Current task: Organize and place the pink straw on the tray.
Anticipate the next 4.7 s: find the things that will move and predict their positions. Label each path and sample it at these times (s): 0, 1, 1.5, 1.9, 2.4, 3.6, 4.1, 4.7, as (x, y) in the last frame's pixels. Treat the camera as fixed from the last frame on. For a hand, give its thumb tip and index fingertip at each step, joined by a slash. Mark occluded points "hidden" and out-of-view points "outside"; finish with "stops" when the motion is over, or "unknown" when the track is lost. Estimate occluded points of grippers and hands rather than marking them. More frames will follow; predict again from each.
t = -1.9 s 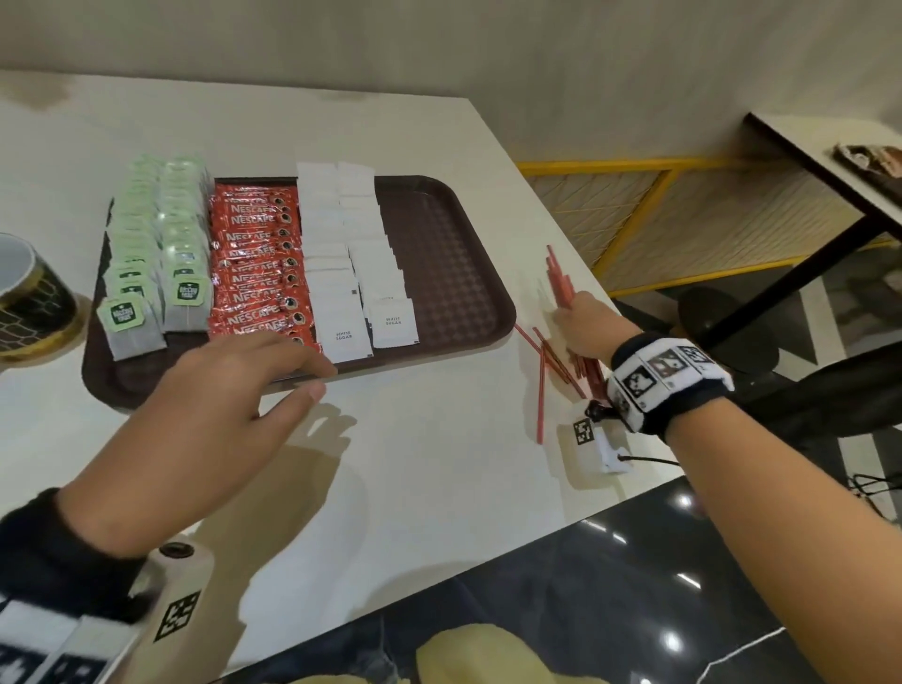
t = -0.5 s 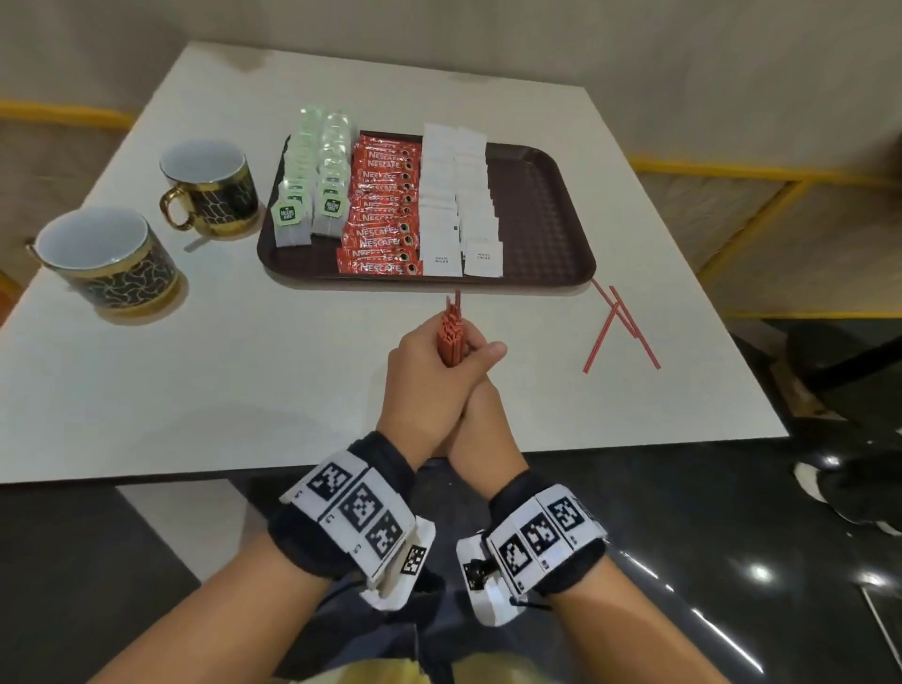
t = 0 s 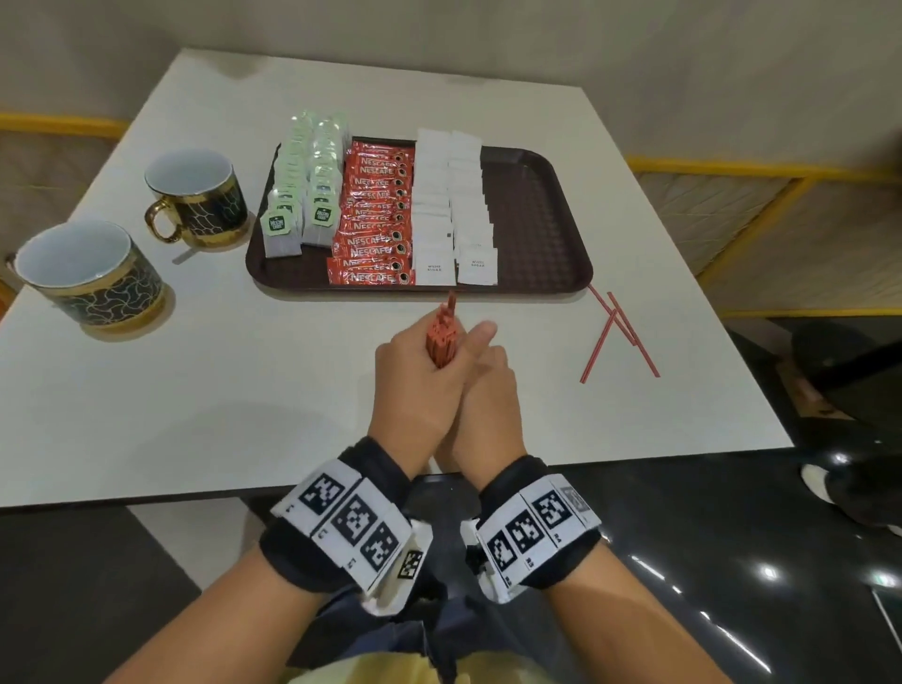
bundle of pink straws: (443, 341) (457, 345) (474, 317) (532, 302) (477, 288) (439, 255) hidden hidden
left hand: (490, 320)/(464, 363) (491, 333)/(468, 376) (512, 318)/(484, 349) (579, 324)/(565, 323) (501, 297)/(517, 308) (465, 239)/(471, 240) (445, 354)/(457, 326) (435, 348)/(441, 333)
right hand: (422, 375)/(410, 358) (600, 326)/(604, 326) (619, 328)/(621, 330) (563, 268)/(546, 291) (519, 237)/(508, 242) (475, 288)/(474, 282) (414, 333)/(396, 314) (386, 330)/(394, 338)

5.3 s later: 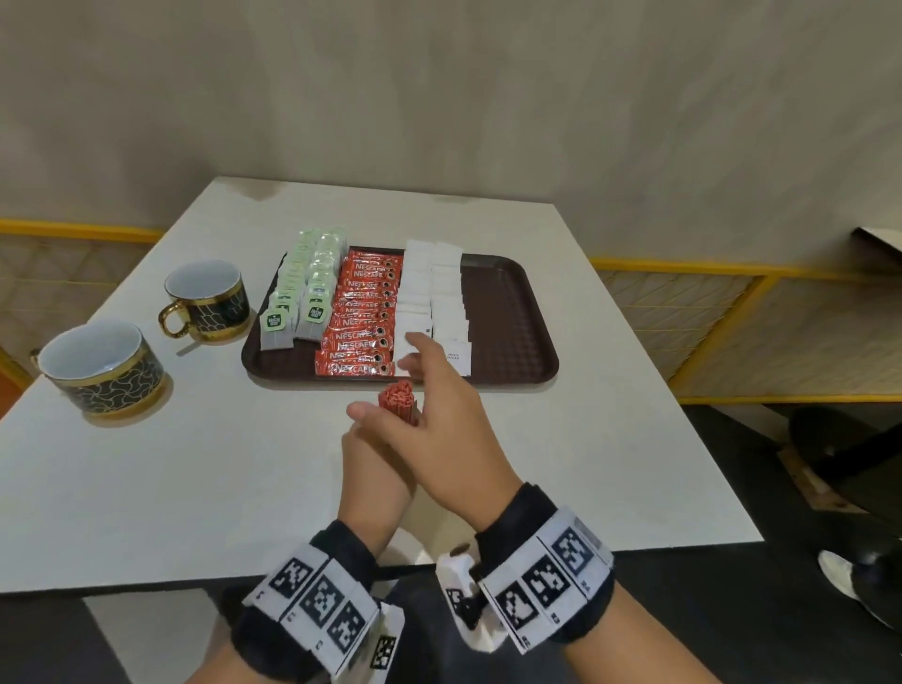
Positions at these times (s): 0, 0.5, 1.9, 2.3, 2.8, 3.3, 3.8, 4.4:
bundle of pink straws: (399, 402) (440, 347) (505, 296) (507, 303) (504, 302) (501, 301) (500, 304) (488, 294)
left hand: (409, 429)/(408, 399) (461, 409)/(459, 414) (364, 379)/(387, 371) (369, 385)/(388, 371) (373, 389)/(388, 366) (378, 380)/(388, 368) (371, 380)/(385, 369) (364, 395)/(373, 368)
right hand: (355, 400)/(386, 343) (423, 314)/(413, 349) (488, 315)/(506, 312) (504, 309)/(517, 295) unknown

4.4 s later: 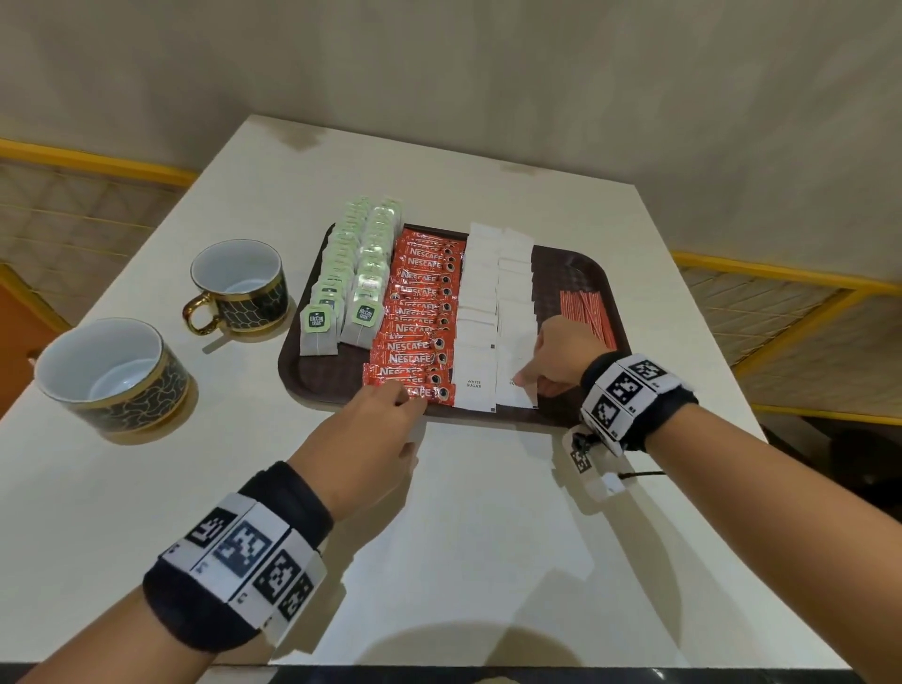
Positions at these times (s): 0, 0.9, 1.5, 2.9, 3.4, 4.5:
brown tray with sachets: (457, 322) (457, 322) (457, 322) (500, 212) (499, 216) (507, 221)
left hand: (422, 435)/(432, 396) (388, 421)/(397, 376) (407, 392)/(402, 368) (424, 254)/(435, 252) (428, 258)/(431, 256) (428, 249)/(425, 246)
right hand: (509, 380)/(537, 368) (530, 416)/(535, 407) (481, 342)/(470, 338) (590, 276)/(573, 283) (584, 278)/(572, 285) (464, 250)/(463, 244)

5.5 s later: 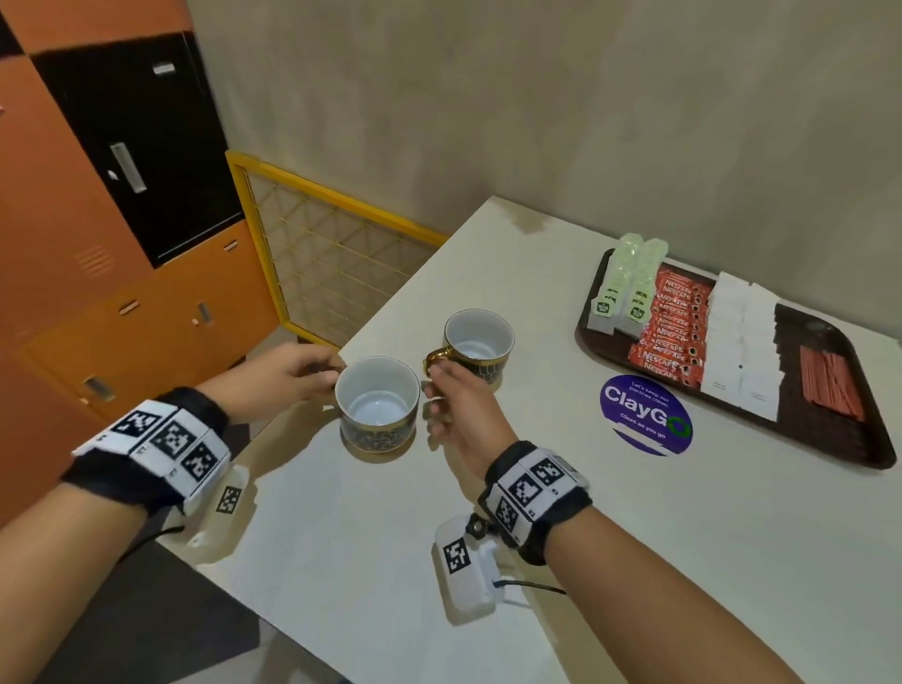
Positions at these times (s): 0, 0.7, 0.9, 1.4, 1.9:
black and gold cup: (478, 347) (503, 316) (512, 294) (555, 256) (577, 251)
black and gold cup: (378, 403) (443, 307) (458, 277) (507, 235) (518, 234)
left hand: (340, 377)/(354, 382) (429, 316)/(423, 333) (462, 286)/(446, 297) (511, 242)/(504, 251) (513, 238)/(512, 246)
right hand: (430, 370)/(423, 376) (496, 343)/(500, 342) (509, 317)/(508, 316) (558, 267)/(556, 267) (575, 265)/(572, 262)

